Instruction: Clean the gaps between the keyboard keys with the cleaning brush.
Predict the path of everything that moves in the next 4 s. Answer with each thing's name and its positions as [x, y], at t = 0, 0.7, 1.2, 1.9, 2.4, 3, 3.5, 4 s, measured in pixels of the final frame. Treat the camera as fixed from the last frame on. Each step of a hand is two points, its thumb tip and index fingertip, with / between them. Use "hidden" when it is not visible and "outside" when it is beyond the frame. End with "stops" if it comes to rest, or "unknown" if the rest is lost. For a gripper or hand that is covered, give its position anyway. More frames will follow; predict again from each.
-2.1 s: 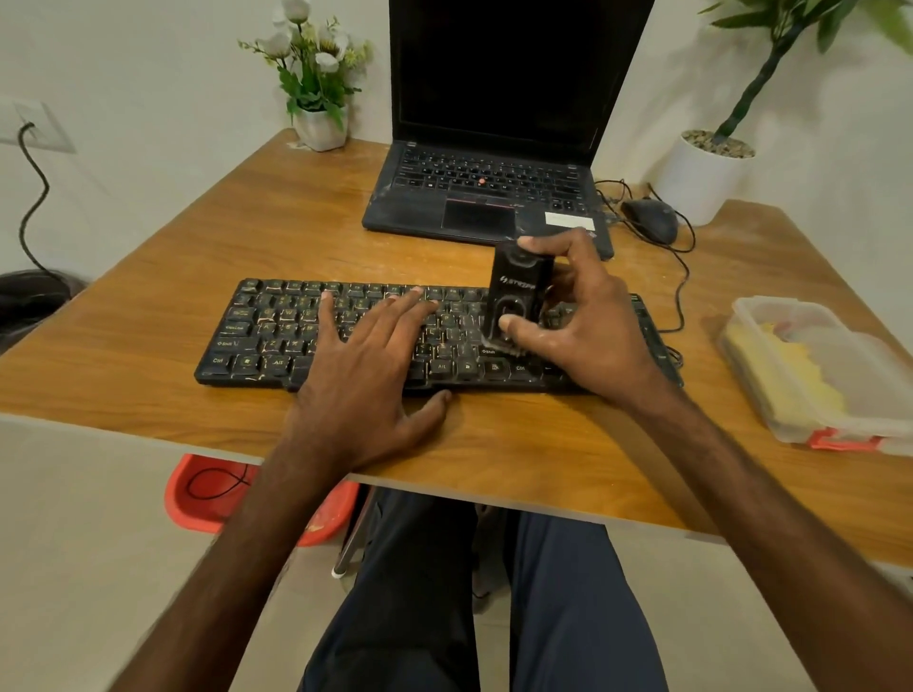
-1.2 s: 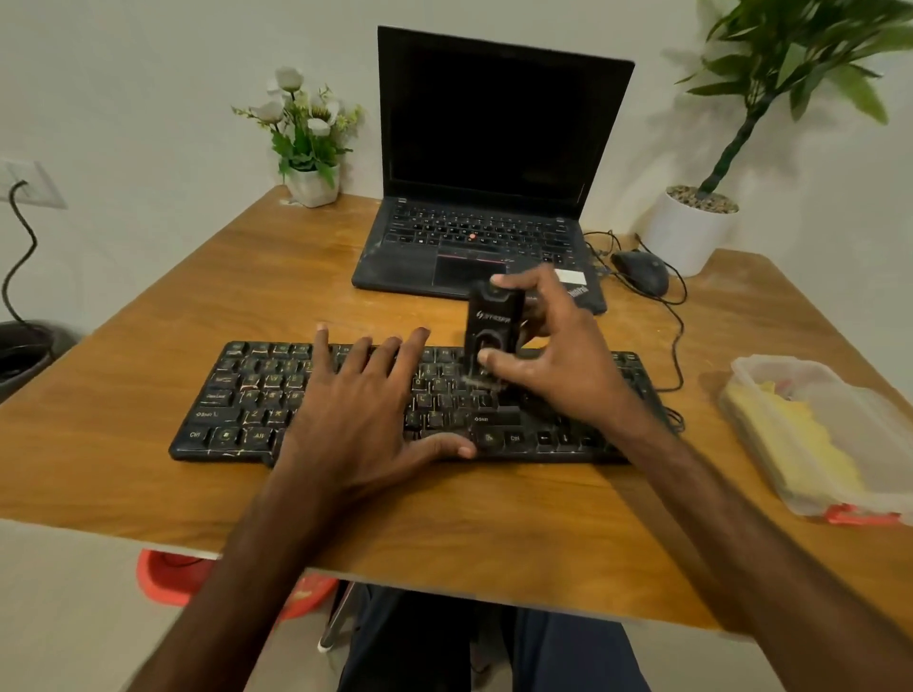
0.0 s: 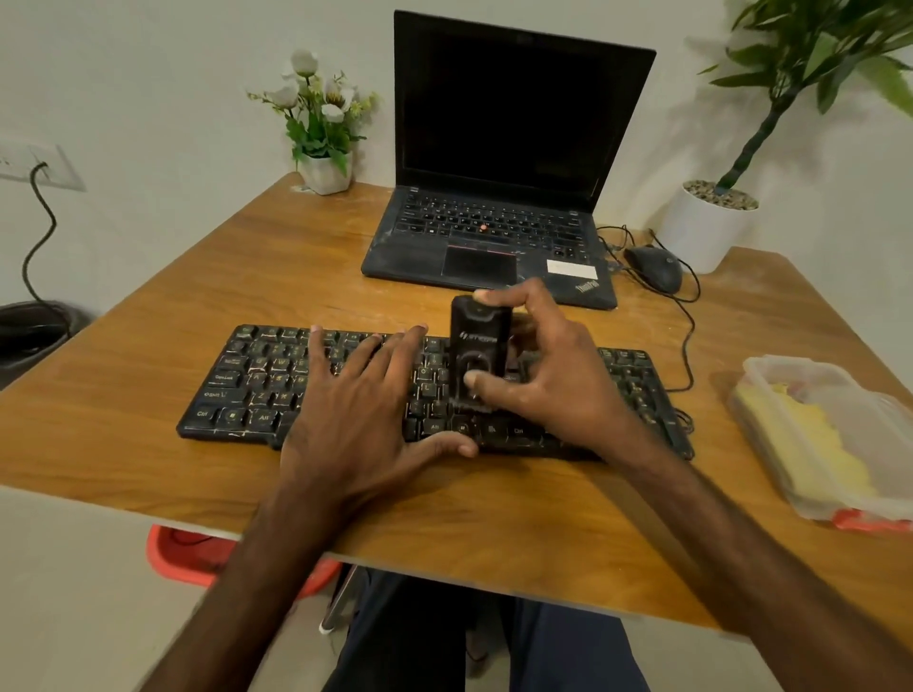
black keyboard cleaning brush: [478, 352] [463, 352] [456, 353] [512, 293] [514, 310] [441, 373] [451, 359] [568, 308]
left hand: [479, 434]/[413, 332] [466, 412]/[407, 319] [463, 408]/[406, 318] [459, 404]/[404, 315] [458, 402]/[402, 317] [451, 401]/[398, 302] [450, 399]/[400, 301] [462, 400]/[402, 305]
right hand: [469, 379]/[484, 304] [460, 375]/[464, 300] [453, 375]/[464, 301] [499, 313]/[526, 251] [501, 335]/[525, 268] [437, 397]/[446, 319] [445, 383]/[452, 310] [553, 334]/[586, 259]

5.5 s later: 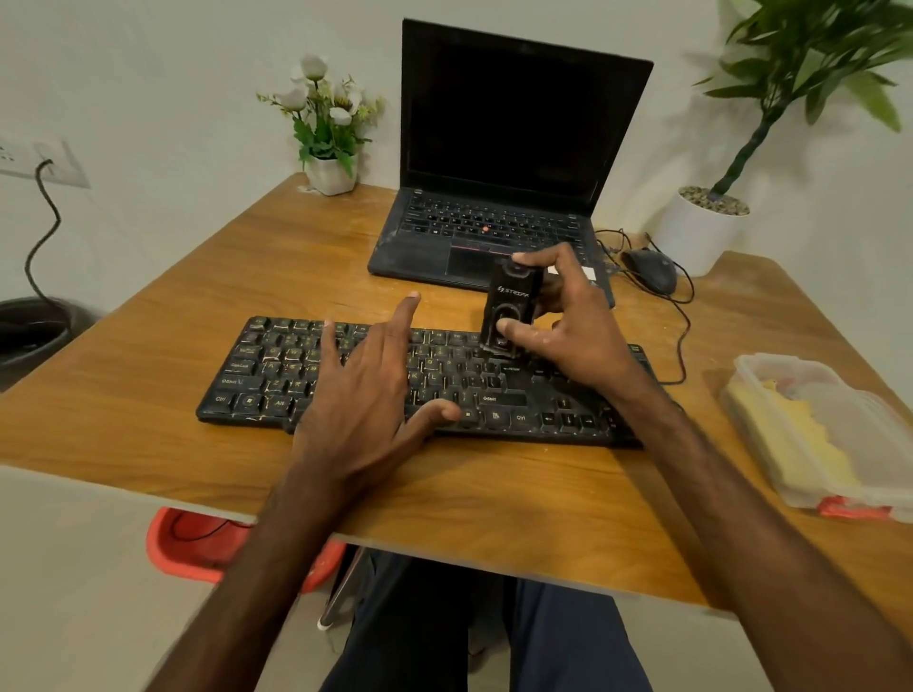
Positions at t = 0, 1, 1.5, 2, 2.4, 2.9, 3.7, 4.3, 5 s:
black keyboard cleaning brush: [509, 305] [469, 376] [449, 302] [453, 294] [454, 297] [460, 309] [502, 297] [496, 291] [484, 308]
left hand: [465, 386]/[405, 291] [454, 385]/[400, 290] [455, 386]/[402, 281] [457, 383]/[404, 279] [456, 386]/[401, 287] [454, 387]/[399, 287] [453, 383]/[395, 281] [455, 386]/[402, 275] [465, 417]/[422, 364]
right hand: [498, 325]/[520, 261] [464, 402]/[473, 328] [446, 320]/[456, 260] [446, 314]/[454, 254] [448, 318]/[454, 256] [451, 333]/[467, 268] [497, 320]/[504, 258] [490, 308]/[504, 255] [479, 326]/[487, 265]

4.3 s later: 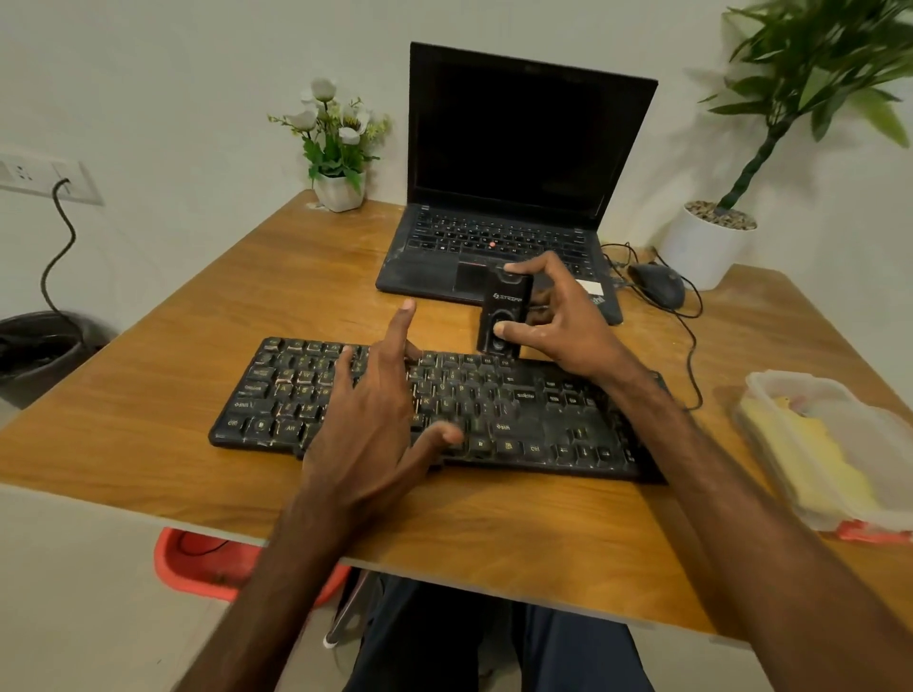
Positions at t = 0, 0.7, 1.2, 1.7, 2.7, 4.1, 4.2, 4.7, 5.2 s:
black keyboard cleaning brush: [505, 310] [493, 328] [488, 321] [513, 317] [521, 349] [476, 349] [487, 335] [484, 345] [447, 396]
left hand: [466, 411]/[412, 298] [475, 438]/[431, 383] [482, 435]/[432, 376] [483, 433]/[431, 366] [475, 424]/[414, 345] [454, 413]/[390, 340] [454, 414]/[391, 340] [456, 413]/[394, 345] [458, 415]/[398, 348]
right hand: [498, 327]/[512, 274] [488, 346]/[495, 285] [482, 344]/[482, 281] [500, 336]/[533, 276] [524, 346]/[538, 301] [462, 364]/[479, 291] [475, 349]/[496, 281] [474, 366]/[490, 293] [440, 419]/[442, 340]

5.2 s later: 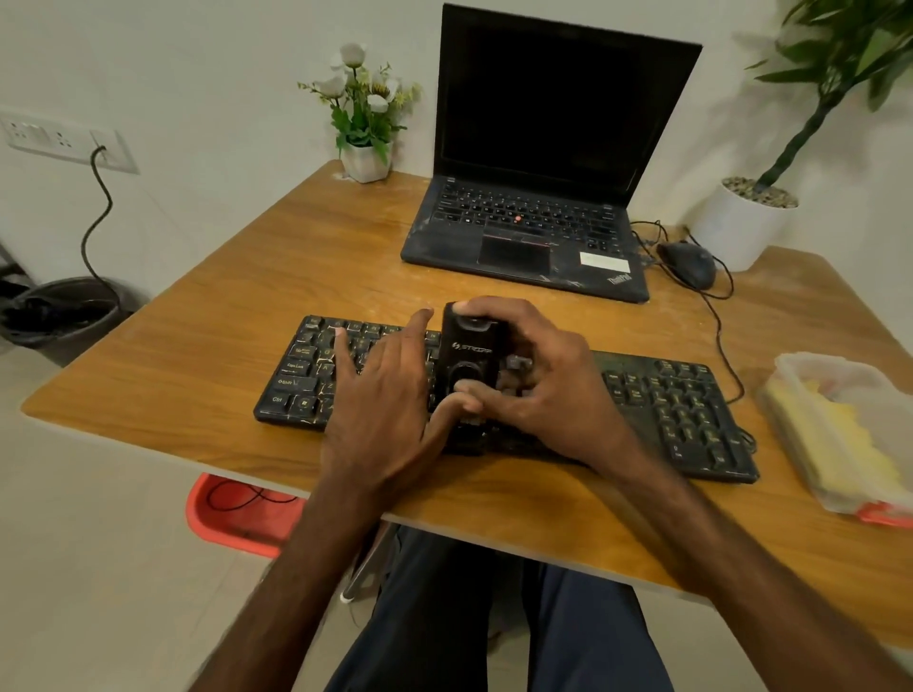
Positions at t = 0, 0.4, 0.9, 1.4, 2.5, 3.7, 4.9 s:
black keyboard cleaning brush: [469, 360] [490, 360] [507, 388] [531, 374] [499, 405] [484, 404] [494, 392]
left hand: [481, 378]/[422, 313] [481, 374]/[420, 314] [479, 377]/[418, 312] [442, 346]/[404, 307] [345, 328]/[302, 288] [338, 323]/[301, 295] [285, 308]/[299, 295]
right hand: [463, 383]/[467, 305] [482, 384]/[493, 305] [495, 421]/[503, 337] [519, 401]/[534, 326] [498, 436]/[488, 362] [482, 435]/[469, 361] [486, 420]/[485, 339]

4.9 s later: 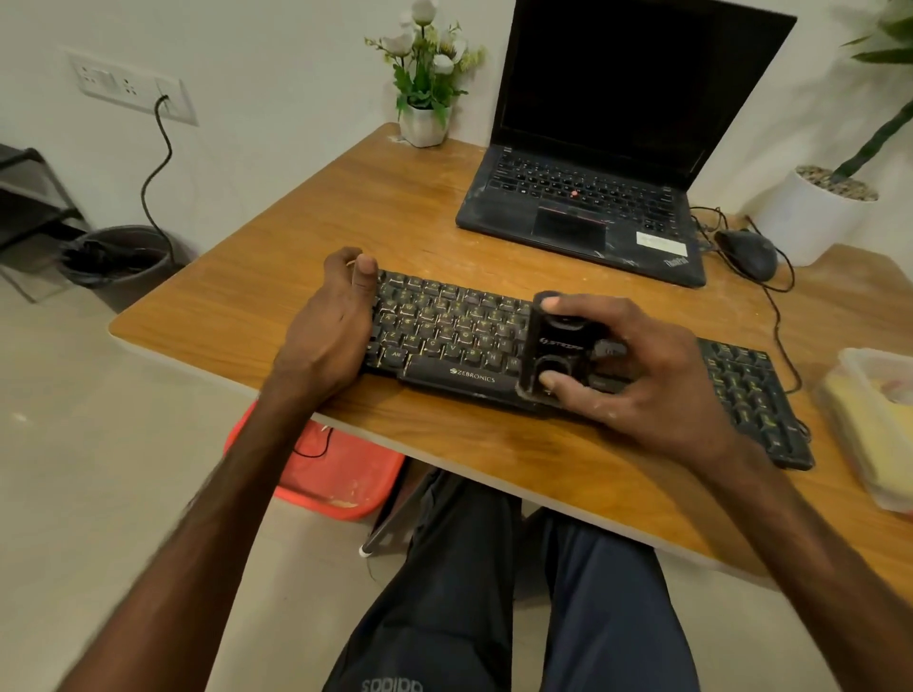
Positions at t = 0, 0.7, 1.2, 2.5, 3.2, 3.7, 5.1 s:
black keyboard cleaning brush: [559, 350] [450, 337] [435, 336] [412, 406] [426, 380] [541, 327] [567, 327]
left hand: [364, 250]/[364, 246] [347, 239]/[376, 244] [354, 241]/[371, 245] [372, 249]/[364, 247] [365, 249]/[367, 250] [355, 250]/[371, 251] [382, 259]/[365, 243]
right hand: [546, 377]/[557, 296] [445, 364]/[437, 279] [431, 364]/[408, 283] [438, 422]/[389, 404] [419, 413]/[424, 348] [516, 351]/[546, 276] [548, 352]/[568, 278]

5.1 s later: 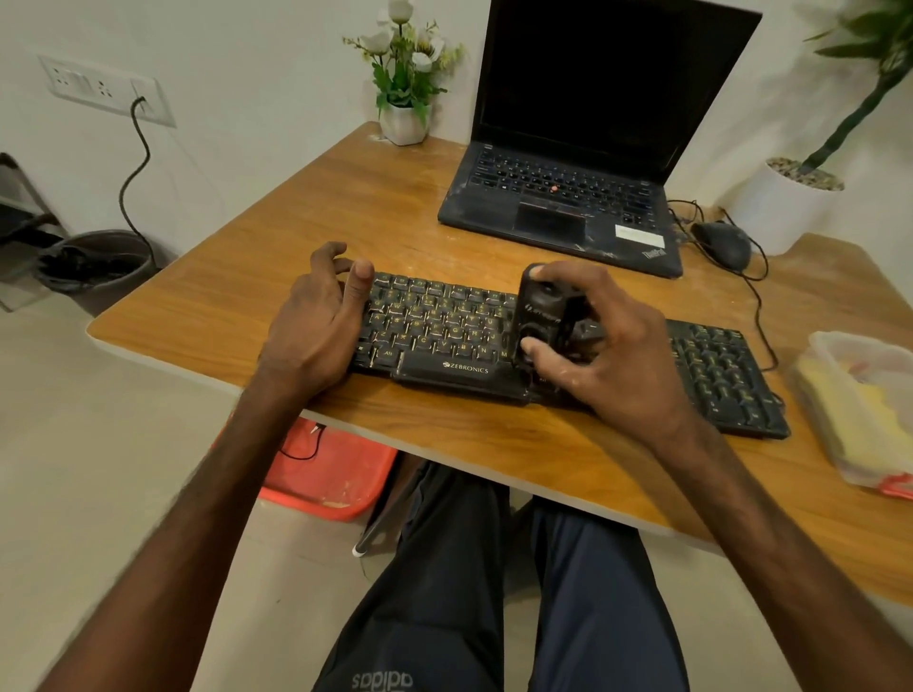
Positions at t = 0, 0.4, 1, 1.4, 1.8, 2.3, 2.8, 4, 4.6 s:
black keyboard cleaning brush: [546, 317] [546, 307] [563, 269] [558, 266] [546, 269] [549, 249] [543, 273] [527, 256] [513, 254]
right hand: [529, 342]/[546, 269] [536, 329]/[557, 257] [547, 290]/[566, 221] [541, 287]/[561, 220] [530, 288]/[553, 221] [534, 266]/[554, 200] [530, 291]/[553, 222] [513, 275]/[528, 210] [500, 277]/[502, 211]

